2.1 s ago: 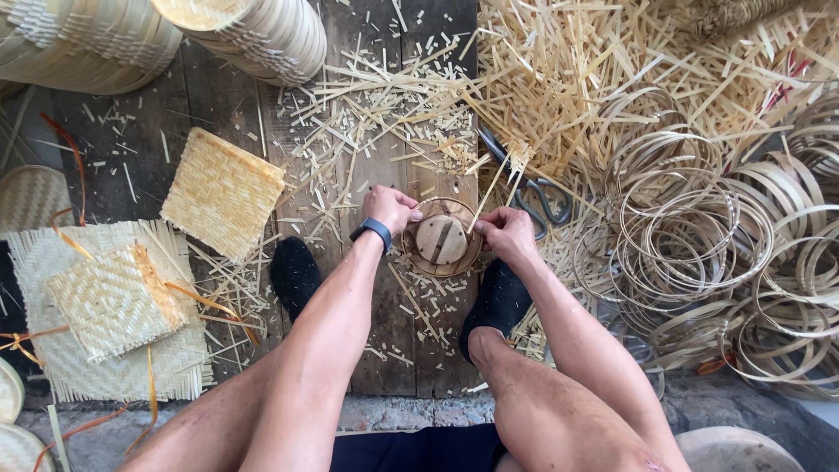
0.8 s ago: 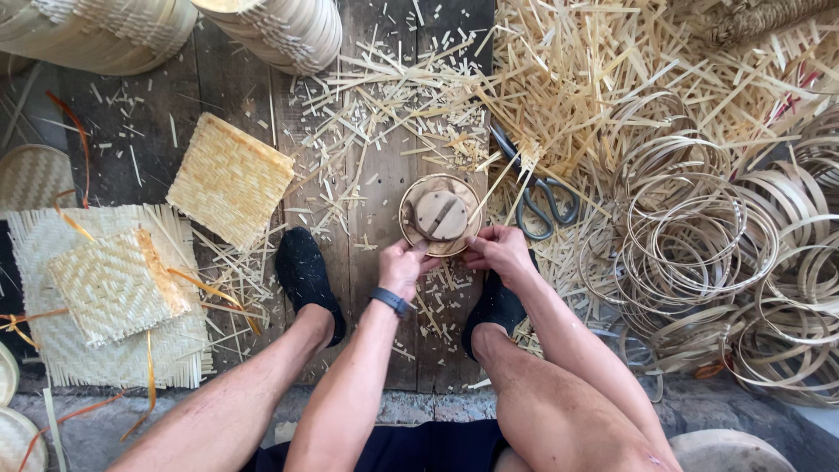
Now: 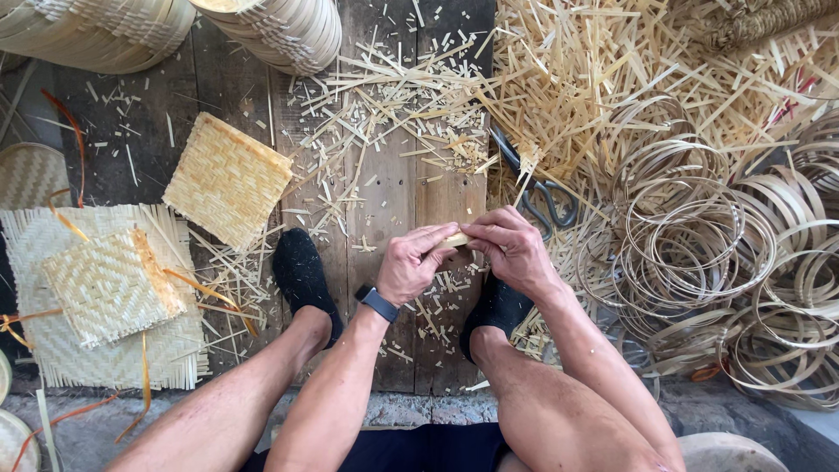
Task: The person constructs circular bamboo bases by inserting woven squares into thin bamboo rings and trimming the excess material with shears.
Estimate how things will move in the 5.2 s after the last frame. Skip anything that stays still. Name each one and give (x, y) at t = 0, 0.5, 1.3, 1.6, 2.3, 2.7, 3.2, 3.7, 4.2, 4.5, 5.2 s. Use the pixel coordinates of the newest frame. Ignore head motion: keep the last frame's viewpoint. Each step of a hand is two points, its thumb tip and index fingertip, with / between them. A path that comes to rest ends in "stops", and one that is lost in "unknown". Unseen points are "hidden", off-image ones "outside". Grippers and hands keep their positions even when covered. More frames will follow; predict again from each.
round woven bamboo tray: (455, 241) (447, 222) (392, 208) (386, 203) (425, 211) (449, 157) outside outside outside stops
round wooden mold: (456, 256) (461, 233) (465, 222) (461, 226) (433, 222) (417, 219) stops
woven bamboo sheet: (228, 181) (228, 181) (228, 181) (228, 181) (228, 181) (228, 181) (228, 181) (228, 181) (204, 168) (207, 174) (422, 223)
left hand: (453, 251)/(456, 226) (442, 232)/(438, 208) (347, 170)/(365, 184) (337, 160)/(359, 172) (435, 179)/(411, 163) (429, 209)/(441, 197) outside outside (272, 209)/(233, 171) (246, 191)/(235, 175) (432, 276)/(434, 265)
right hand: (470, 244)/(463, 229) (447, 261)/(493, 199) (467, 244)/(483, 209) (473, 264)/(491, 221) (480, 241)/(481, 234) (478, 240)/(479, 236) (476, 238)/(478, 233) (475, 238)/(478, 233) (472, 243)/(476, 239) (473, 243)/(477, 240) (477, 228)/(475, 225)

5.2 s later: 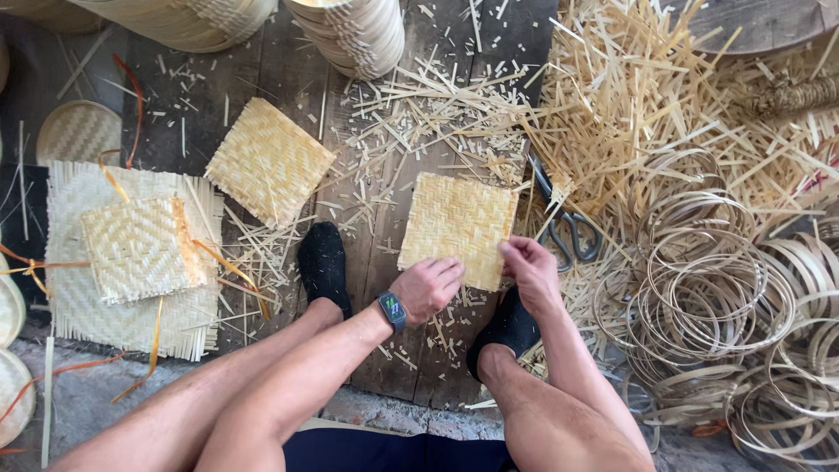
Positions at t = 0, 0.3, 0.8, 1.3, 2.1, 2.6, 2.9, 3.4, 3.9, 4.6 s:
woven bamboo sheet: (458, 231) (462, 231) (463, 231) (477, 228) (455, 229) (462, 223) stops
thin bamboo ring: hidden hidden hidden hidden hidden (808, 319) (837, 324) (818, 314) (730, 315) outside
pair of thin bamboo rings: hidden hidden hidden hidden hidden (767, 293) (774, 297) (739, 290) (659, 288) (647, 283)
left hand: (457, 284)/(461, 273) (427, 234)/(404, 215) (428, 239)/(414, 233) (453, 264)/(451, 264) (418, 234)/(408, 223) (422, 204)/(385, 171) (477, 221)/(453, 177) (598, 295)/(597, 262) (658, 298)/(670, 298) (635, 284)/(641, 270)
right hand: (506, 245)/(503, 242) (497, 250)/(504, 247) (466, 270)/(470, 238) (462, 276)/(465, 251) (547, 268)/(563, 245) (722, 332)/(739, 330) (762, 345)/(780, 343) (752, 354)/(762, 346) (714, 368)/(702, 354) outside

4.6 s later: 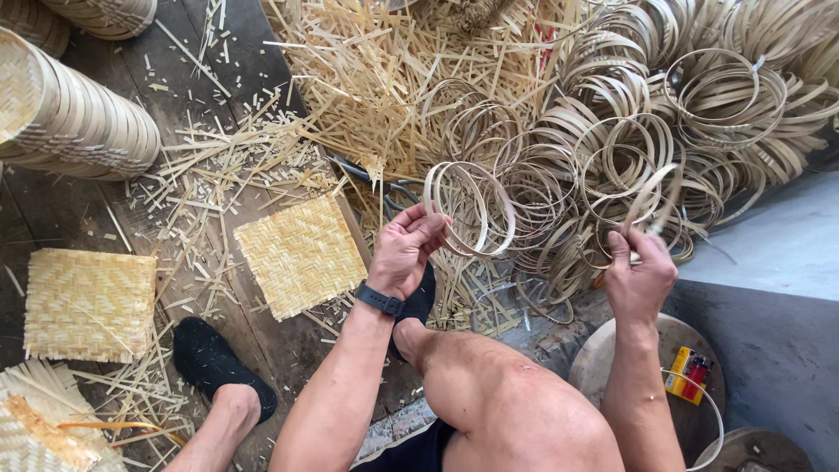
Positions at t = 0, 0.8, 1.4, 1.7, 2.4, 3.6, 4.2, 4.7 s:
thin bamboo ring: (652, 203) (578, 216) (426, 288) (392, 312) (320, 244) (271, 265) (292, 271) (298, 267)
pair of thin bamboo rings: (469, 210) (477, 140) stops
left hand: (435, 219)/(435, 207) (438, 189)/(457, 194) (394, 245)/(400, 248) (349, 228)/(385, 260) (230, 230)/(267, 236) (206, 244)/(221, 254) (255, 283)/(247, 281) (263, 277)/(256, 274)
right hand: (612, 232)/(621, 224) (537, 262)/(546, 254) (421, 256)/(430, 236) (388, 272)/(381, 258) (368, 211)/(358, 226) (308, 234)/(309, 238) (323, 249)/(326, 238) (328, 244)/(332, 236)

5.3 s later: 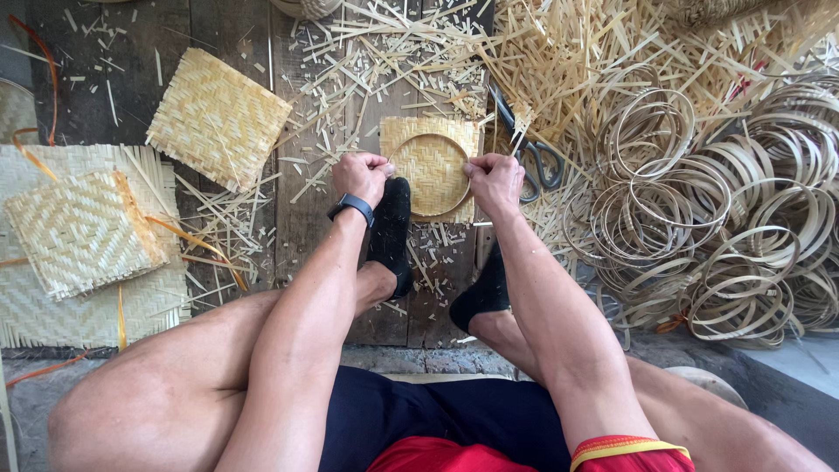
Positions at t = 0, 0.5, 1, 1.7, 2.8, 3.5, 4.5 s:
woven bamboo sheet: (430, 169) (430, 169) (446, 171) (447, 167) (435, 175) (427, 178) (428, 182)
left hand: (390, 170)/(384, 163) (393, 174)/(388, 167) (445, 139)/(445, 133) (444, 125)/(445, 129) (418, 127)/(393, 109) (397, 158)/(394, 164) (414, 220)/(421, 219)
right hand: (467, 167)/(472, 162) (466, 170)/(478, 162) (431, 209)/(430, 228) (458, 191)/(452, 204) (429, 116)/(433, 125) (411, 127)/(430, 134) (523, 190)/(540, 163)

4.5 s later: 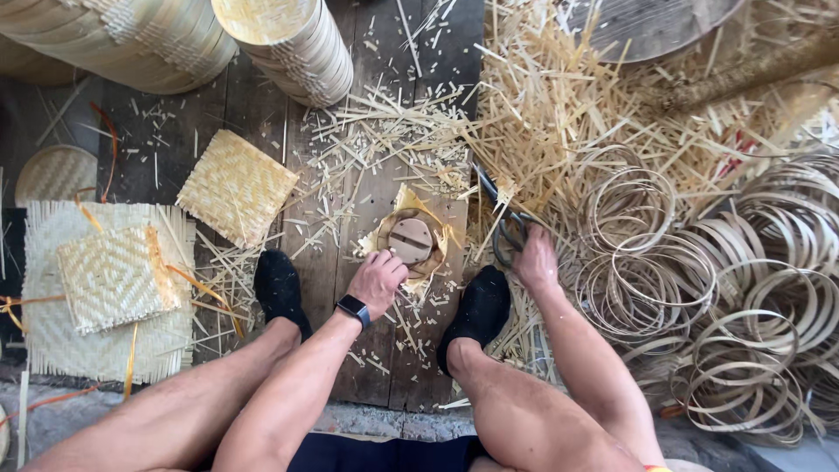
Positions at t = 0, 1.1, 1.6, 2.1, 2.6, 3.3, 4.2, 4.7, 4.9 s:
round wooden mold: (410, 240) (424, 221) (429, 224) (428, 225) stops
woven bamboo sheet: (412, 243) (420, 219) (426, 222) stops
thin bamboo ring: (412, 244) (420, 222) (426, 223) stops
dark metal shears: (505, 218) (486, 239) (498, 231) (490, 226) (493, 227) (489, 225) (492, 223) (493, 228) (477, 225)
left hand: (396, 278)/(401, 277) (443, 236)/(414, 198) (437, 243)/(429, 201) (447, 243)/(430, 206) (446, 247)/(424, 206) (441, 248)/(429, 208) (445, 252)/(421, 206) (441, 248)/(416, 204) (440, 247)/(427, 206)
right hand: (515, 253)/(532, 228) (497, 264)/(520, 247) (516, 240)/(531, 234) (513, 235)/(529, 224) (505, 240)/(529, 221) (508, 239)/(525, 224) (508, 238)/(530, 231) (506, 236)/(531, 230) (495, 239)/(519, 216)

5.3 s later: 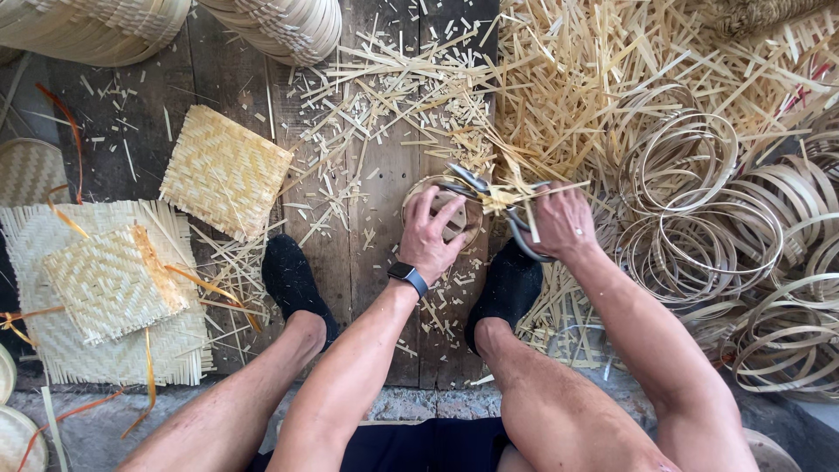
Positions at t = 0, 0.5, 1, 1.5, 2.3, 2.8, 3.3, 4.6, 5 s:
round wooden mold: (446, 214) (447, 211) (457, 228) (457, 225) (449, 205) (456, 209) (469, 211) hidden hidden
woven bamboo sheet: (443, 214) (445, 214) (456, 231) (457, 228) (449, 210) (452, 203) (460, 194) (444, 239) (446, 240)
thin bamboo ring: (443, 214) (445, 214) (456, 227) (456, 226) (449, 209) (452, 204) (458, 197) (444, 239) (446, 239)
dark metal shears: (503, 203) (554, 180) stops
left hand: (464, 236)/(460, 197) (453, 208)/(431, 171) (465, 188)/(456, 183) (446, 180)/(438, 173) (424, 234)/(425, 224) (417, 224)/(417, 213) (439, 201)/(440, 181) (429, 188)/(433, 193) (430, 188)/(431, 192)
right hand: (523, 213)/(548, 194) (554, 204)/(583, 193) (485, 212)/(490, 209) (486, 210)/(498, 206) (475, 230)/(475, 233) (485, 219)/(492, 228) (450, 226)/(485, 195) (476, 192)/(458, 202) (478, 196)/(465, 207)

